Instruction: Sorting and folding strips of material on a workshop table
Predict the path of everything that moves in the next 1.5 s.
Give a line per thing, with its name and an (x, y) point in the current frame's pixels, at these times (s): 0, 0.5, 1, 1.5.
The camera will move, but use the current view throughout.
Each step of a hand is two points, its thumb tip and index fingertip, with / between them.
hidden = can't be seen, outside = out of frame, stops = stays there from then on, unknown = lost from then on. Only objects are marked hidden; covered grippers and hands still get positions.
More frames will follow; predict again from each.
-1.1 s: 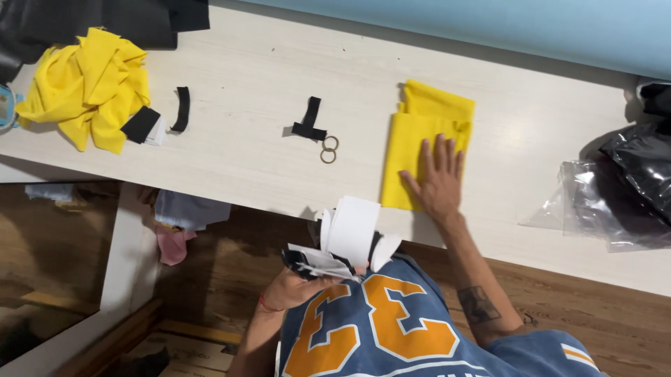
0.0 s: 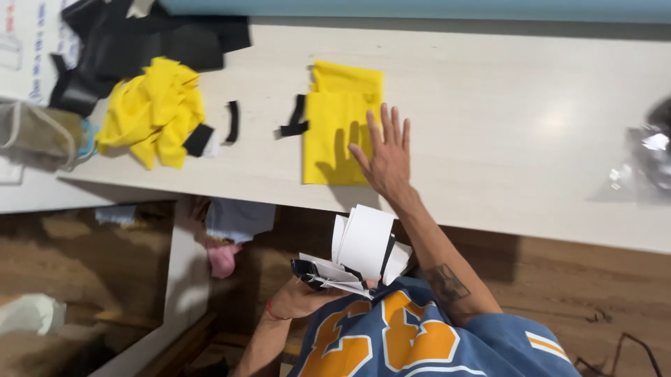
bundle of white paper patterns and black strips: (351, 254) (630, 360) outside outside
left hand: (354, 299)/(368, 284) outside outside outside
right hand: (350, 147)/(370, 111) (611, 347)/(616, 330) outside outside

